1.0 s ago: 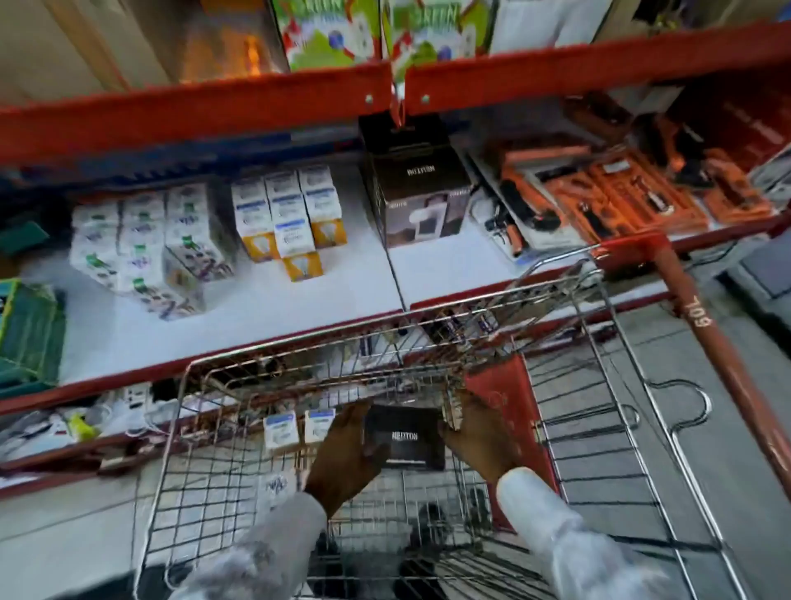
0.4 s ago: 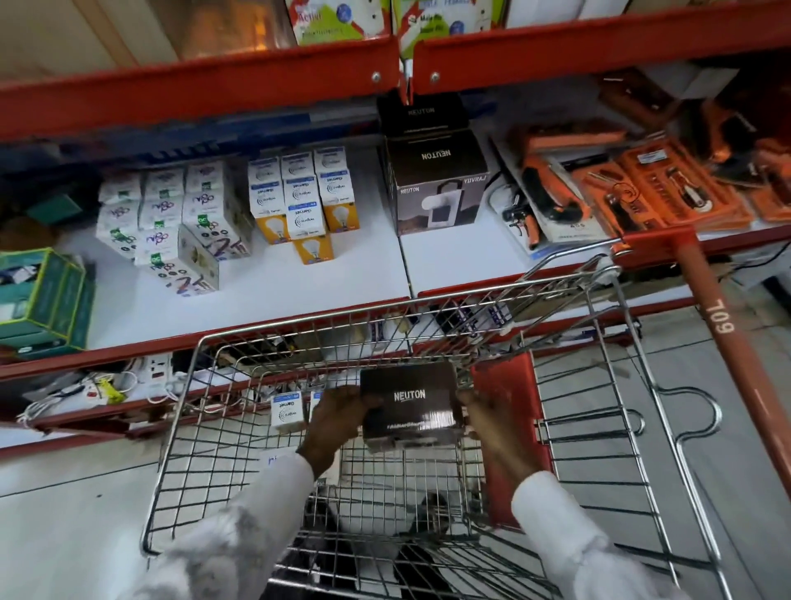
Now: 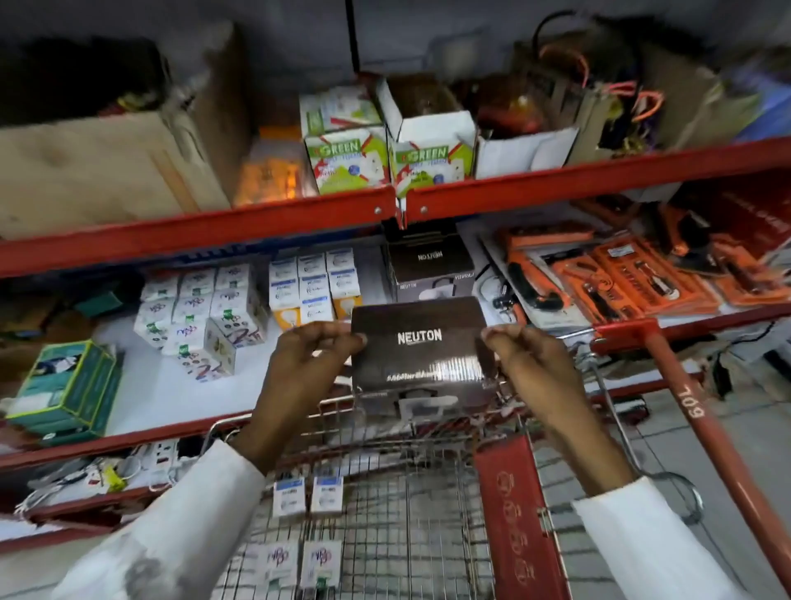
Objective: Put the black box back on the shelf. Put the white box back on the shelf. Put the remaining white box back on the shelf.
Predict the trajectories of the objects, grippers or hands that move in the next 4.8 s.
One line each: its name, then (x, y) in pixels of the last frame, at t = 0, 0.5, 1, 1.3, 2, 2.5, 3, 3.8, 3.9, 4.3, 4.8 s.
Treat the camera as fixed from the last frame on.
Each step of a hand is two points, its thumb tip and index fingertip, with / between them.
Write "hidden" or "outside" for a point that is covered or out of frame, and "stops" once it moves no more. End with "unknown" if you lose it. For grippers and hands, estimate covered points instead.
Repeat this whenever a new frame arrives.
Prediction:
black Neuton box: (420, 354) (445, 313) (453, 312) stops
white, blue and orange bulb box: (289, 497) (289, 497) (289, 497) (284, 485) (236, 450) (258, 324) (277, 324) stops
white, blue and orange bulb box: (326, 495) (326, 495) (326, 495) (326, 495) (314, 452) (346, 318) stops
white Nippo box: (278, 563) (278, 563) (278, 563) (278, 563) (278, 563) (278, 563) (278, 563) (275, 543) (251, 520) (99, 387) (149, 353)
white Nippo box: (321, 564) (321, 564) (321, 564) (321, 564) (321, 564) (321, 564) (321, 564) (310, 542) (303, 517) (210, 373) (226, 337)
left hand: (359, 334)/(360, 333) (419, 304)/(415, 306) (338, 371)/(342, 363) (288, 497)/(288, 458) (246, 478)/(256, 424) (270, 346)/(267, 303) (280, 344)/(277, 308) (256, 571)/(273, 507) (238, 553)/(251, 489) (101, 419)/(99, 357) (152, 368)/(144, 330)
right hand: (485, 331)/(479, 335) (475, 295)/(482, 312) (452, 351)/(454, 332) (343, 485)/(340, 452) (309, 480)/(312, 429) (352, 336)/(347, 307) (354, 331)/(345, 296) (309, 572)/(312, 519) (297, 554)/(301, 494) (201, 406)/(212, 346) (223, 359)/(227, 314)

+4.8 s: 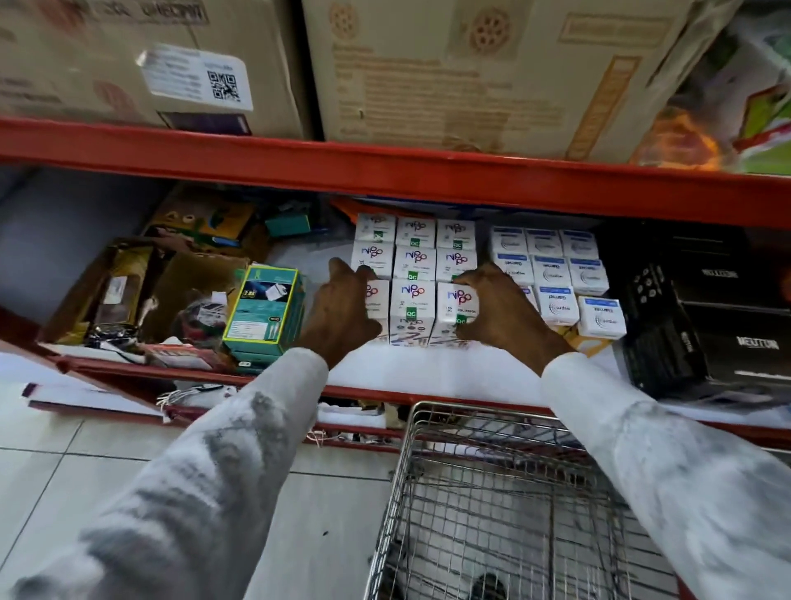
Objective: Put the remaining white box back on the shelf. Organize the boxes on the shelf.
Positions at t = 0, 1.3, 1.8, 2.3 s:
white, blue and orange bulb box: (526, 298) (526, 298) (529, 309) (540, 310)
white, blue and orange bulb box: (598, 324) (598, 324) (596, 315) (617, 318)
left hand: (376, 327)/(369, 278) (541, 360)/(517, 357) (529, 306)/(513, 317) (627, 351)/(594, 354)
right hand: (455, 338)/(459, 283) (603, 337)/(616, 346) (599, 313)/(597, 317) (743, 349)/(757, 336)

